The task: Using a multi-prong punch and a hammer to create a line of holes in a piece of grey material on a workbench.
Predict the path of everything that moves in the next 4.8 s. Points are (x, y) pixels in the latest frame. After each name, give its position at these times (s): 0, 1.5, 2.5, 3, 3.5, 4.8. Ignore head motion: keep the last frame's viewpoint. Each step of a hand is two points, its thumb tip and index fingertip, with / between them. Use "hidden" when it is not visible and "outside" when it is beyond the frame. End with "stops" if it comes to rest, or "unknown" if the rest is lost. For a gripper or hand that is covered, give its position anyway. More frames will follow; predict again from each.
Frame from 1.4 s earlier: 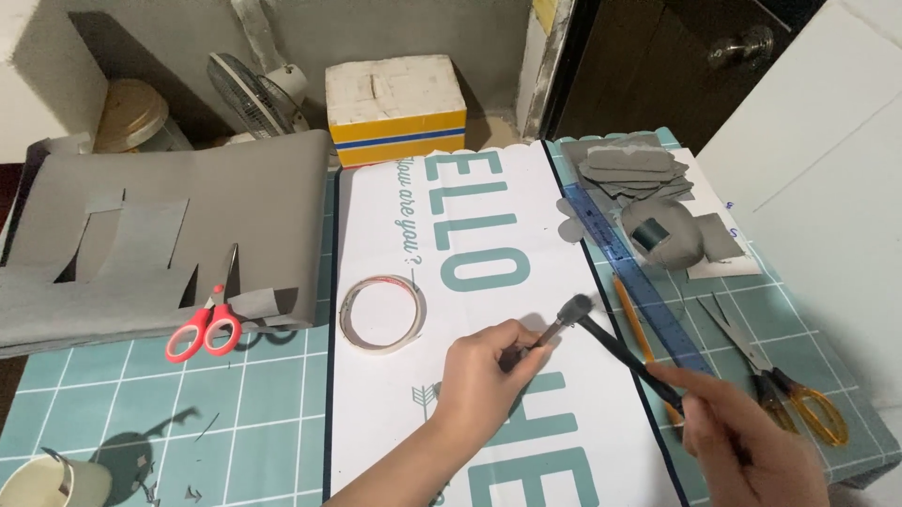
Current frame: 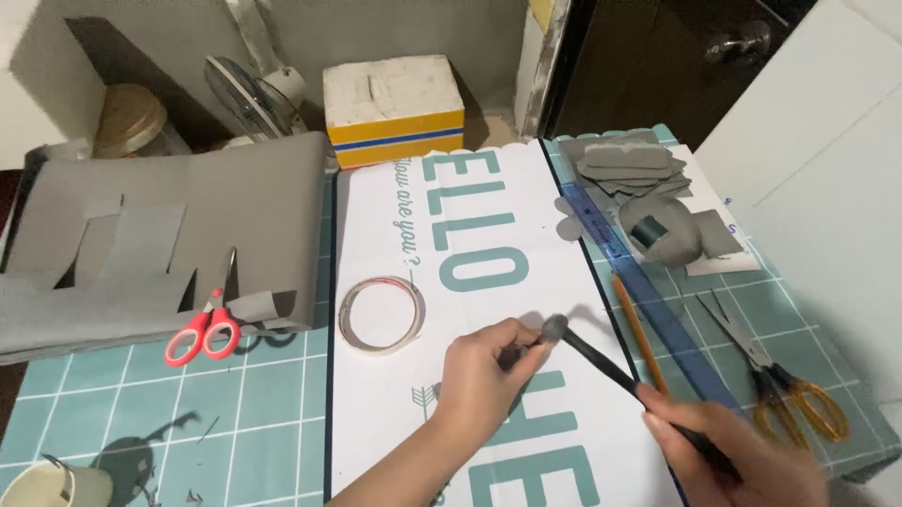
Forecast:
small black hammer: (627, 383) (630, 375) (618, 387) (635, 365) (639, 369) (641, 375)
left hand: (550, 348)/(537, 359) (550, 351)/(550, 327) (543, 351)/(550, 335) (550, 350)/(550, 327) stops
right hand: (664, 437)/(660, 401) (646, 407)/(644, 369) (662, 428)/(638, 369) (660, 414)/(656, 381) (661, 409)/(665, 394) (673, 421)/(665, 399)

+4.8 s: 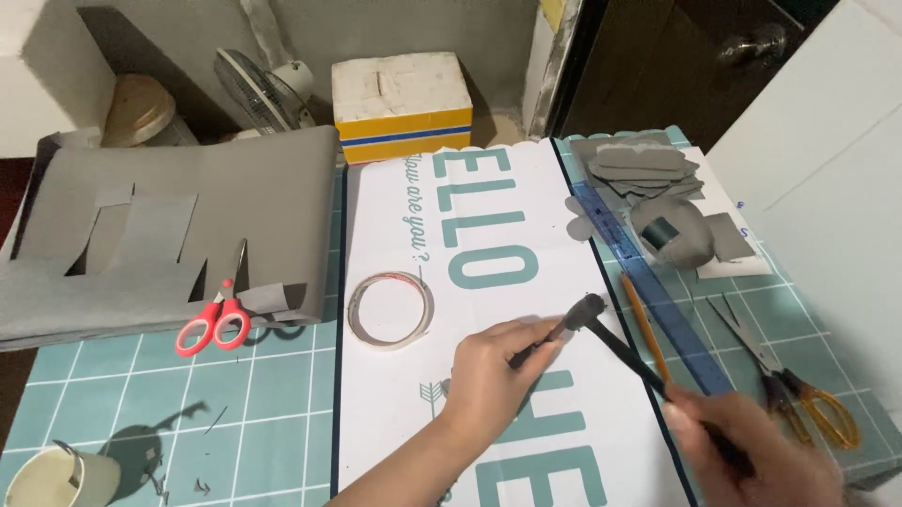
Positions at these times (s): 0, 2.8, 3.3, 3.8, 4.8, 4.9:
small black hammer: (648, 372) (644, 370) (641, 373) (616, 349) (550, 286) (550, 286)
left hand: (561, 344)/(564, 323) (552, 344)/(556, 327) (553, 342)/(558, 324) (552, 343)/(555, 327) (545, 354)/(549, 325) (536, 354)/(527, 314)
right hand: (680, 418)/(672, 396) (684, 411)/(680, 403) (722, 436)/(726, 402) unknown

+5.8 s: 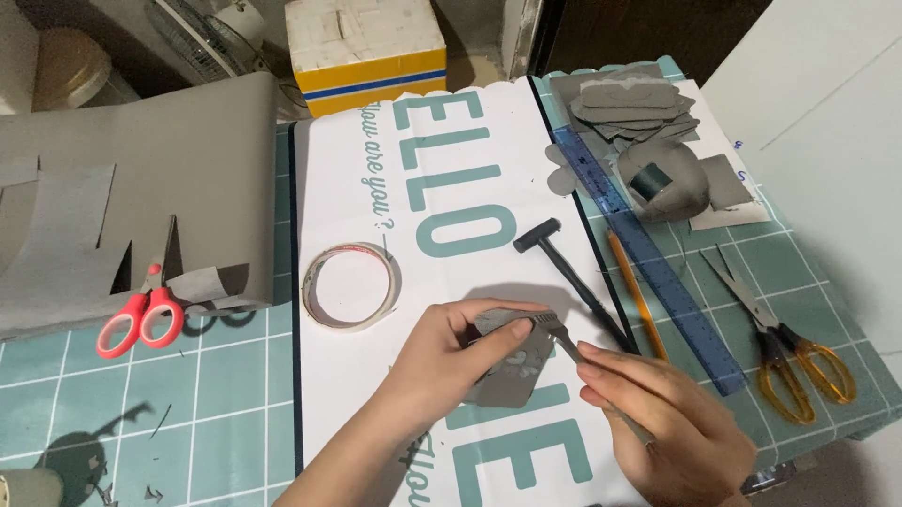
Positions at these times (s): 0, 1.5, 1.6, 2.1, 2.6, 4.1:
metal multi-prong punch: (585, 363) (543, 274) (538, 273) (547, 292) stops
grey rounded leather piece with flower motif: (510, 359) (495, 381) stops
left hand: (528, 321)/(549, 309) (487, 369)/(470, 319) (487, 369)/(471, 320) (491, 370)/(467, 324) (491, 369)/(469, 322) (491, 369)/(477, 314)
right hand: (576, 374)/(584, 371) (545, 260)/(545, 274) (542, 257)/(539, 275) (544, 277)/(557, 287) (543, 278)/(560, 293) (541, 280)/(562, 298)

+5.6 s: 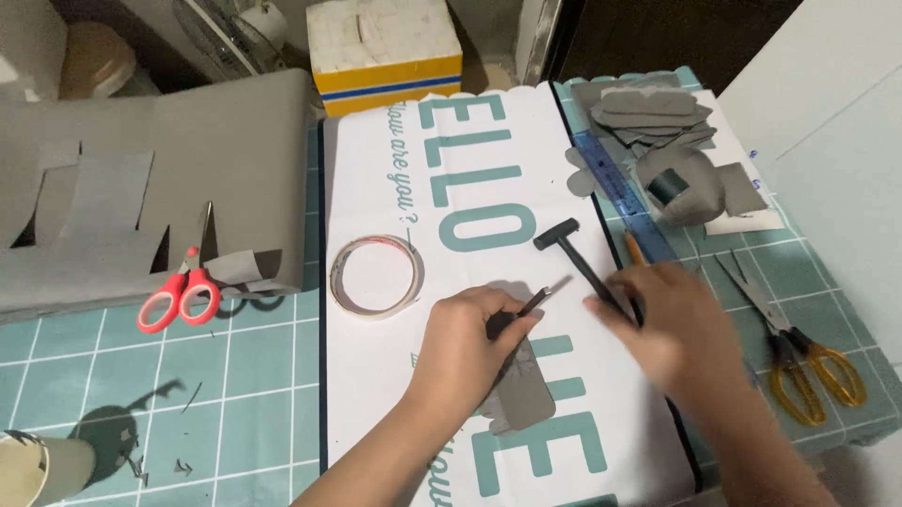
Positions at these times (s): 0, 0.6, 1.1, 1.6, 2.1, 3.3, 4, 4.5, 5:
small black hammer: (588, 272) (655, 313) (649, 305) (721, 319) (714, 316) (650, 313) (662, 320) (615, 329) (622, 325)
right hand: (593, 300)/(613, 284) (691, 352)/(659, 292) (699, 372)/(668, 311) (694, 371)/(673, 338) (720, 380)/(708, 341) (699, 384)/(695, 336) (713, 395)/(693, 342) (647, 375)/(622, 329) (651, 368)/(633, 326)

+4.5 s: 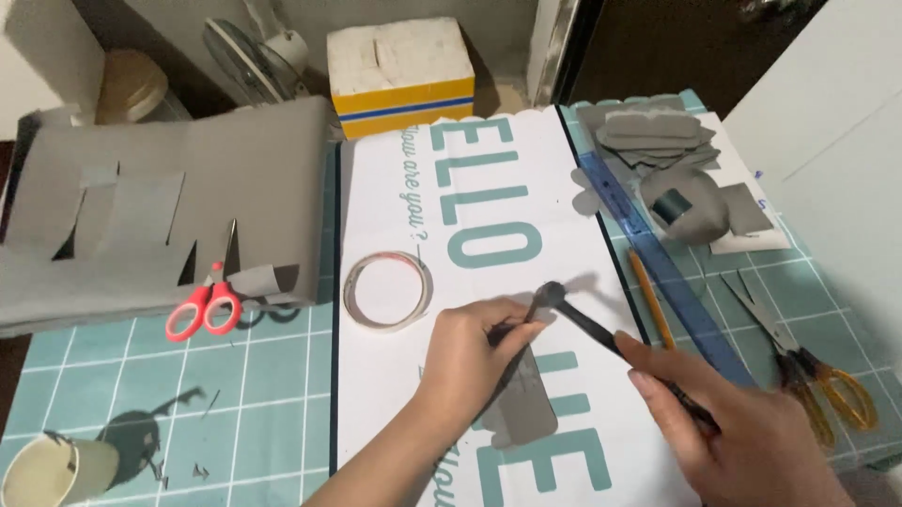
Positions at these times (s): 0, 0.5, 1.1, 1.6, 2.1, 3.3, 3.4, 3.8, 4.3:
small black hammer: (615, 345) (624, 343) (710, 341) (707, 344) (714, 345) (680, 278) (645, 276) (657, 313) (654, 323)
metal multi-prong punch: (530, 313) (533, 312) (535, 310) (535, 309) (534, 311) (509, 297) (514, 309) (524, 327) (535, 337)
grey rounded leather piece with flower motif: (521, 390) (521, 390) (521, 390) (521, 390) (521, 390) (536, 386) (539, 385) stops
left hand: (543, 325)/(530, 333) (547, 326)/(533, 331) (546, 329)/(532, 330) (544, 325)/(524, 337) (545, 328)/(534, 328) (539, 320)/(537, 315) (545, 331)/(529, 337) (550, 335)/(548, 325) (556, 344)/(555, 332)
right hand: (649, 391)/(625, 346) (655, 386)/(637, 344) (745, 390)/(752, 357) (723, 392)/(718, 363) (724, 379)/(725, 367) (675, 325)/(632, 339) (643, 340)/(592, 321) (648, 332)/(598, 334) (643, 334)/(625, 338)

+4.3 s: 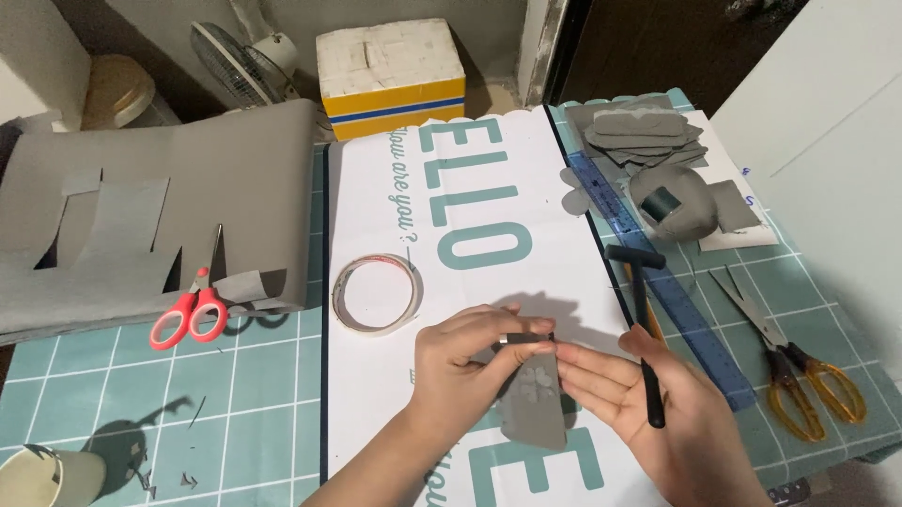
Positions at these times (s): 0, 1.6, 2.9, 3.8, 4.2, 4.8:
small black hammer: (643, 321) (662, 362) (616, 344) (568, 290) (560, 280) (560, 280)
metal multi-prong punch: (524, 338) (520, 314) (514, 303) (516, 312) (545, 305) (560, 296)
grey rounded leather piece with flower motif: (534, 392) (502, 376) (502, 376) (502, 376) (500, 359) (498, 329)
left hand: (545, 344)/(544, 332) (529, 321)/(529, 308) (528, 321)/(531, 305) (530, 323)/(528, 300) (516, 317)/(505, 269) (514, 293)/(516, 302)
right hand: (632, 332)/(614, 336) (698, 418)/(685, 364) (667, 381)/(645, 363) (571, 322)/(585, 295) (563, 287)/(557, 308) (559, 285)/(561, 290)

